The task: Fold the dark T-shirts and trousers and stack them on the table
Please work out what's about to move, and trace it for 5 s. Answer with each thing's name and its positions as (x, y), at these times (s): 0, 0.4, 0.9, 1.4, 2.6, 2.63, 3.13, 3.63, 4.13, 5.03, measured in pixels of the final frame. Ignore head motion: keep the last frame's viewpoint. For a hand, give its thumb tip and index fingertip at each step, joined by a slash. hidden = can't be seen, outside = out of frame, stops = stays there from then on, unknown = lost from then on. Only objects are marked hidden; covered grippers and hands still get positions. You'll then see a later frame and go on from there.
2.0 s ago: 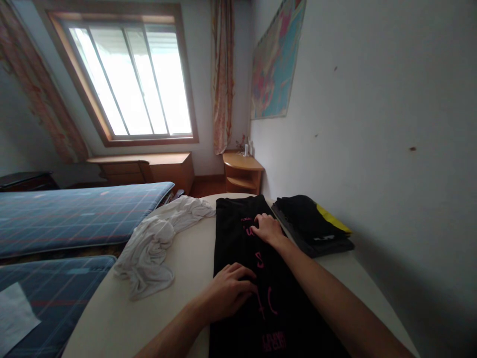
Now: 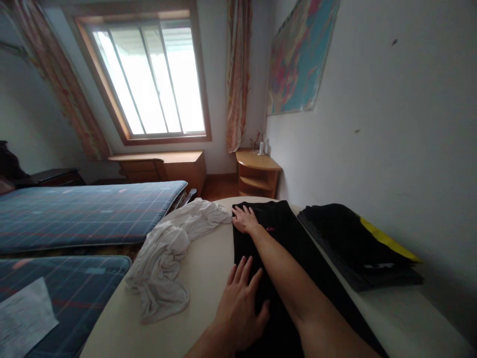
black T-shirt with pink lettering: (273, 283) (278, 290) (283, 298) (273, 285) (300, 342) (300, 342) (303, 341) (302, 337) (301, 330) (300, 329)
left hand: (265, 306)/(264, 269) (264, 303)/(263, 270) (263, 295)/(261, 270) (252, 280)/(252, 263) outside/(263, 334) outside/(263, 334) outside outside outside outside
right hand: (233, 217)/(232, 210) (237, 224)/(238, 214) (255, 238)/(255, 227) (255, 225)/(255, 216) outside outside unknown

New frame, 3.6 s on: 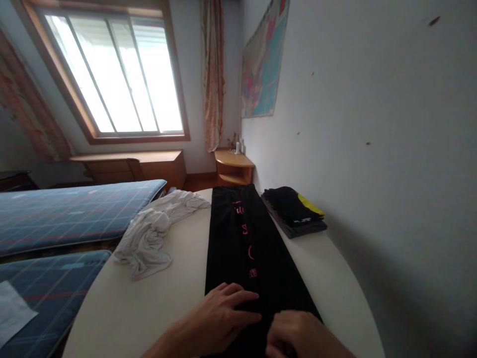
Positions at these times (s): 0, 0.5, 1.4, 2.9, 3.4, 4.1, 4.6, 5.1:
left hand: (243, 326)/(265, 322) (256, 340)/(274, 327) (276, 329)/(282, 325) (264, 350)/(268, 339) (264, 338)/(260, 331) (268, 335)/(268, 329) (269, 339)/(278, 326) (267, 344)/(288, 335)
right hand: (268, 327)/(269, 335) (261, 255)/(264, 259) (267, 257)/(260, 254) (254, 247)/(253, 249) (234, 216)/(231, 212) (240, 215)/(235, 211) (237, 224)/(235, 218) (238, 241)/(237, 228)

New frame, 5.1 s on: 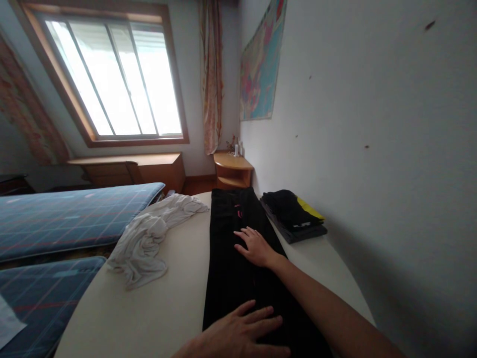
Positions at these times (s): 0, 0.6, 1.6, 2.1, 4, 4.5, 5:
black T-shirt with pink lettering: (248, 268) (250, 261) (244, 255) (242, 258) hidden (252, 271) (251, 293)
left hand: outside/(288, 349) (238, 306)/(256, 278) (242, 318)/(254, 277) (252, 327)/(256, 280) unknown
right hand: (236, 247)/(235, 233) (235, 223)/(235, 214) (216, 222)/(216, 216) (211, 225)/(212, 216) unknown

